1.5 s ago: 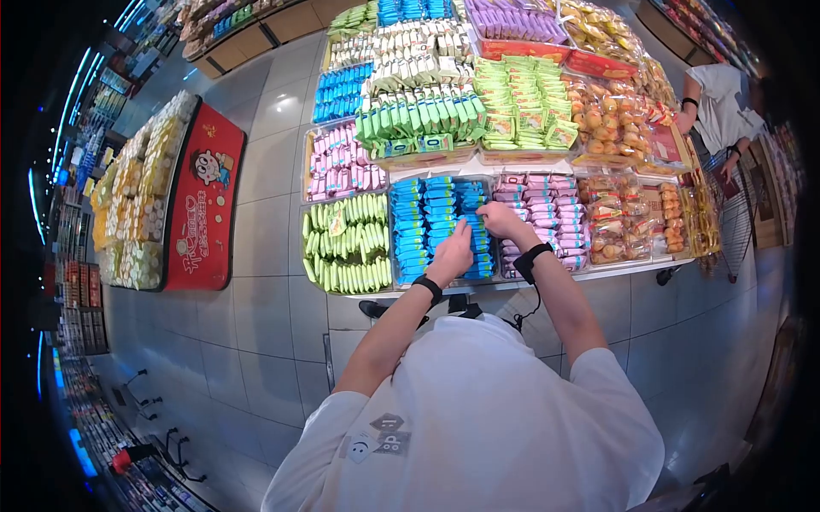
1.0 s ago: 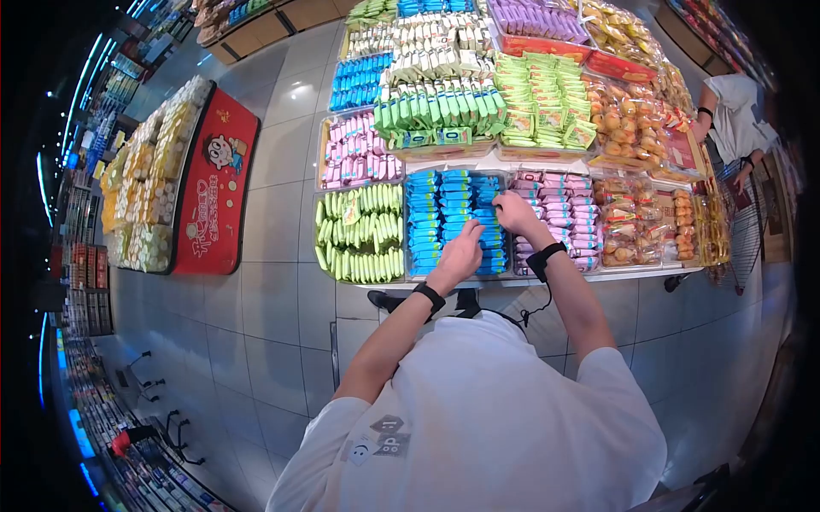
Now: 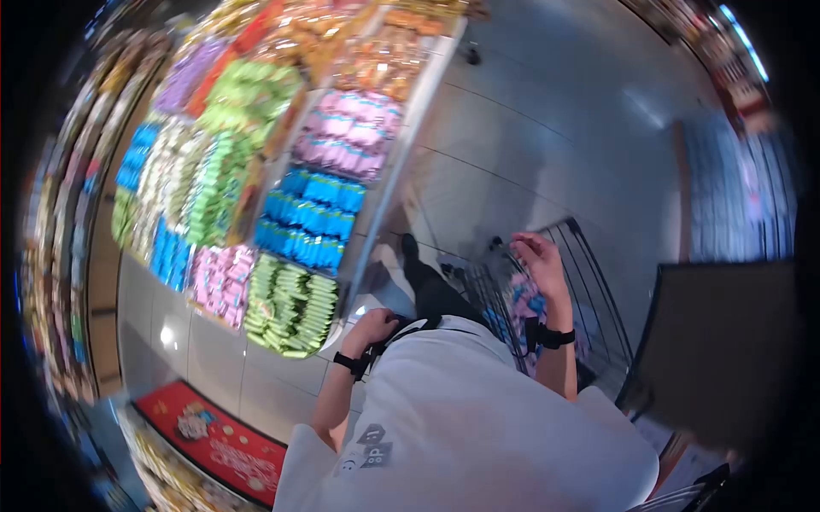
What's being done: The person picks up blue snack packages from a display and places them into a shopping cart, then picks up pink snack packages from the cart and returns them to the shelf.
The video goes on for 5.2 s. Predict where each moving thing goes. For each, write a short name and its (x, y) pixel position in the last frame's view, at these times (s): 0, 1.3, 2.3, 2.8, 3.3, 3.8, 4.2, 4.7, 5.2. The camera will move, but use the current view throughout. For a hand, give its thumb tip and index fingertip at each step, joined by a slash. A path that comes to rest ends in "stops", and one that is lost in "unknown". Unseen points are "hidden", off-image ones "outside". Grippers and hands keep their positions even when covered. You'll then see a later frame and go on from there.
blue snack packet: hidden (513, 335) (521, 296) (383, 308) (327, 302) (311, 182) (294, 176) (301, 186) (305, 189)
left hand: (398, 322)/(394, 318) (437, 323)/(432, 318) (503, 306)/(504, 292) (382, 331)/(379, 310) (317, 311)/(322, 301) (334, 251)/(321, 246) (354, 280)/(342, 281) (366, 283)/(355, 287) (365, 282)/(353, 285)
right hand: (519, 245)/(514, 237) (520, 327)/(523, 338) (522, 309)/(521, 293) (382, 316)/(378, 292) (328, 309)/(315, 297) (319, 188)/(312, 185) (301, 173)/(295, 170) (306, 182)/(299, 181) (312, 177)/(303, 184)

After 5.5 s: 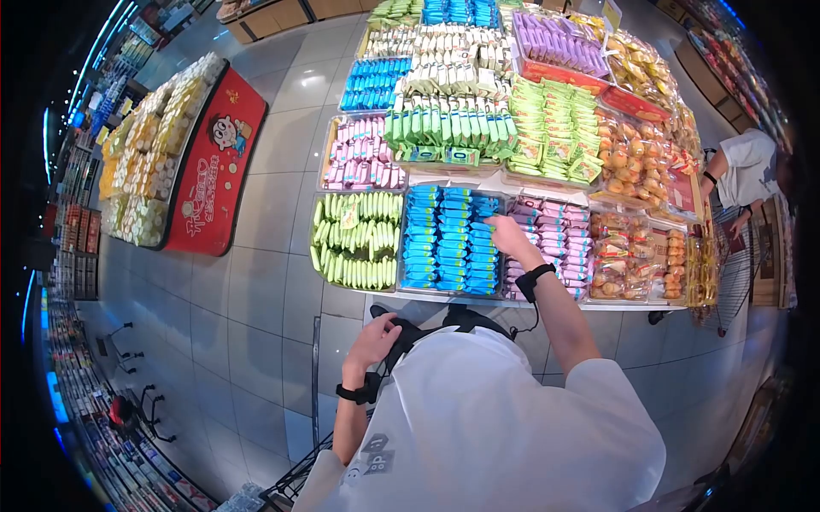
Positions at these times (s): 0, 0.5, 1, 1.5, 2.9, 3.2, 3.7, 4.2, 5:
blue snack packet: hidden hidden hidden hidden (405, 411) (404, 409) (425, 451) (401, 432) (360, 323)
left hand: (399, 330)/(394, 314) (395, 323)/(393, 309) (369, 312)/(377, 300) (356, 354)/(372, 345) (378, 404)/(384, 398) (377, 404)/(384, 398) (387, 425)/(396, 419) (383, 430)/(388, 423) (354, 329)/(363, 317)
right hand: (497, 232)/(486, 221) (503, 231)/(492, 215) (539, 327)/(547, 309) (444, 500)/(450, 495) (401, 422)/(404, 416) (404, 416)/(402, 414) (421, 456)/(425, 452) (390, 438)/(395, 431) (363, 331)/(375, 311)

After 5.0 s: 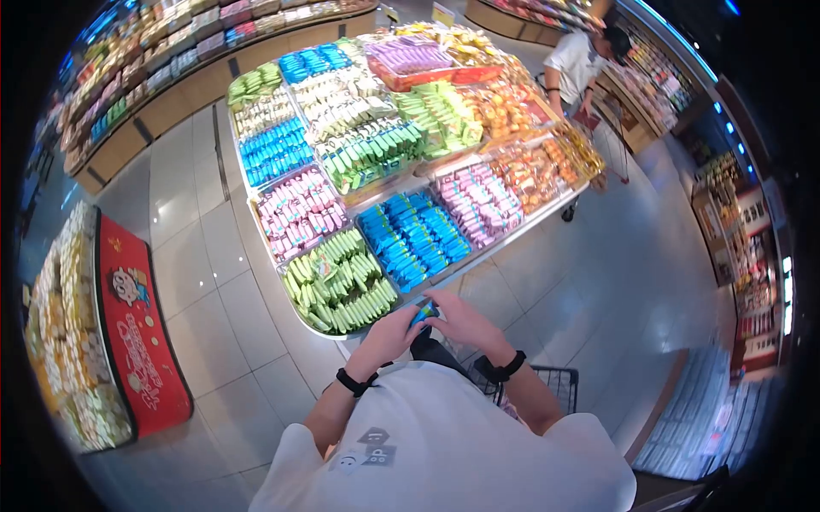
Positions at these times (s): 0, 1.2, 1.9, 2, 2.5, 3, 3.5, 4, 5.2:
blue snack packet: (424, 314) (426, 197) (423, 203) (423, 204) (423, 205) (422, 203) (429, 196) hidden hidden
left hand: (422, 325)/(418, 313) (437, 316)/(426, 314) (433, 321)/(422, 318) (432, 321)/(421, 319) (432, 326)/(421, 325) (432, 327)/(421, 325) (419, 317)/(410, 312) (372, 338)/(366, 328) (437, 403)/(435, 396)
right hand: (429, 321)/(427, 297) (435, 202)/(430, 195) (436, 202)/(423, 201) (436, 203)/(423, 202) (433, 203)/(426, 204) (430, 200)/(423, 202) (469, 196)/(466, 192) (528, 255)/(526, 250) (462, 426)/(462, 427)

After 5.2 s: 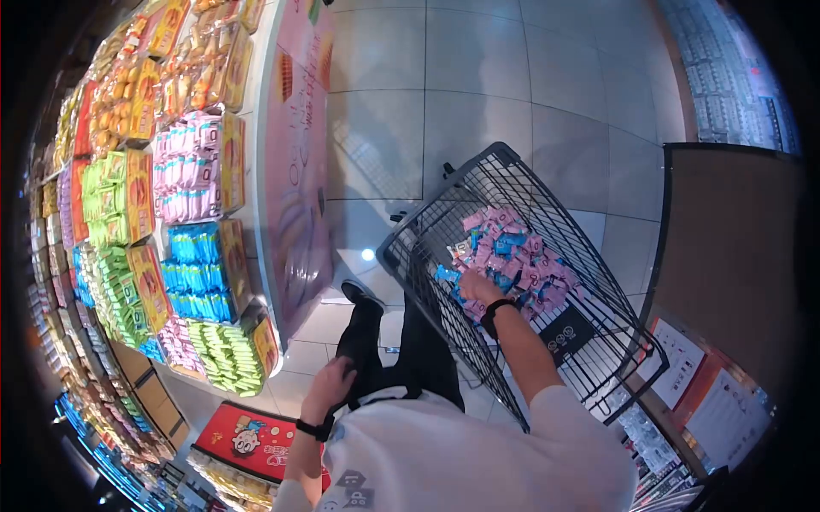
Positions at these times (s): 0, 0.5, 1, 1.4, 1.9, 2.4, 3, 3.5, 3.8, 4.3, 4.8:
blue snack packet: (447, 274) (445, 277) (447, 269) (456, 262) (247, 407) (194, 408) (127, 285) (154, 253) (153, 256) (165, 251) (164, 251)
left hand: (353, 373)/(350, 364) (351, 374)/(349, 366) (354, 379)/(351, 371) (326, 361)/(322, 349) (262, 402)/(248, 366) (206, 397)/(199, 386) (184, 342)/(183, 340) (211, 347)/(209, 345) (213, 352)/(211, 350) (223, 355)/(221, 354) (226, 360)/(224, 358)
right hand: (461, 291)/(464, 288) (453, 302)/(448, 286) (449, 298)/(446, 279) (454, 309)/(447, 274) (294, 440)/(259, 405) (207, 404)/(199, 389) (140, 268)/(133, 262) (161, 238)/(158, 235) (161, 241)/(157, 240) (172, 235)/(170, 235) (171, 233)/(169, 239)

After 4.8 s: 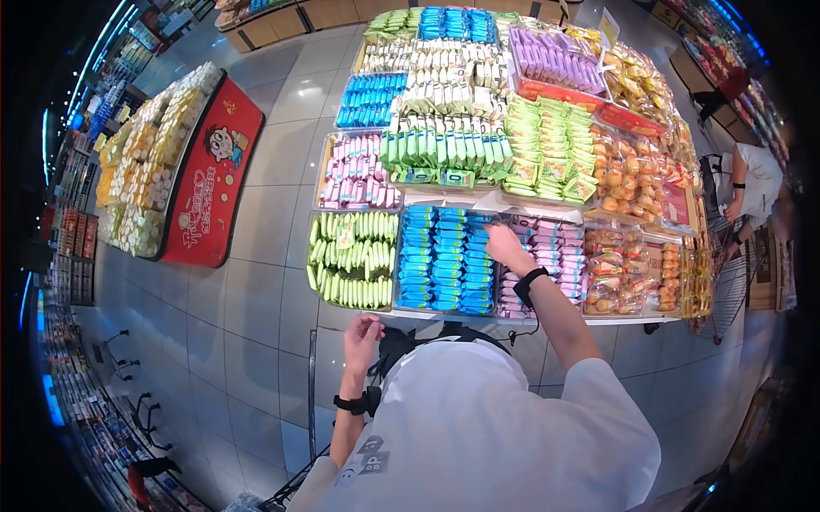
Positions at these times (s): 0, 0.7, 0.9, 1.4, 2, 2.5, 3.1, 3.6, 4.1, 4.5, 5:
blue snack packet: (479, 228) (461, 235) hidden hidden hidden hidden hidden hidden hidden hidden hidden
blue snack packet: hidden hidden hidden (423, 462) (423, 462) (423, 462) (430, 478) (381, 457) (334, 349) (340, 316) (477, 237)
left hand: (376, 323)/(377, 319) (336, 302)/(339, 301) (347, 314)/(350, 314) (379, 388)/(379, 388) (371, 422)/(371, 419) (370, 420)/(371, 418) (384, 436)/(387, 435) (371, 447)/(401, 444) (331, 345)/(341, 333) (338, 318)/(343, 304) (361, 289)/(364, 282)
right hand: (493, 241)/(486, 228) (507, 301)/(504, 288) (489, 404)/(491, 392) outside (420, 466)/(422, 462) (419, 458)/(420, 454) (420, 485)/(426, 478) (370, 477)/(387, 468) (332, 371)/(343, 362) (343, 327)/(351, 316) (492, 247)/(491, 241)

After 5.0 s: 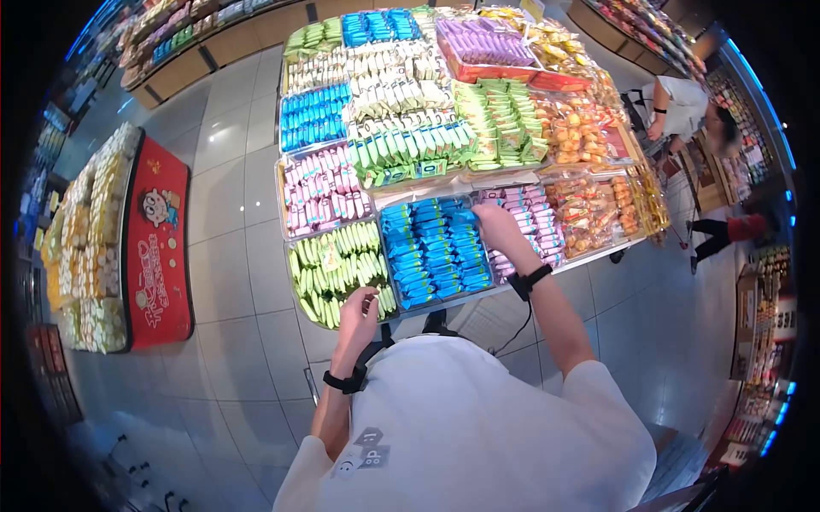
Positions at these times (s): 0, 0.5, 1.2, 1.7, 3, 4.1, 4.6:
blue snack packet: hidden hidden hidden hidden (480, 458) (476, 452) (459, 457)
left hand: (375, 301)/(376, 293) (373, 321)/(372, 315) (363, 321)/(361, 315) (357, 316)/(360, 311) (413, 446)/(416, 442) (428, 444)/(433, 438) (449, 461)/(478, 453)
right hand: (481, 222)/(478, 217) (472, 209)/(465, 205) (470, 210)/(459, 198) (516, 269)/(515, 256) (479, 464)/(482, 458) (470, 465)/(478, 459) (465, 470)/(473, 456)

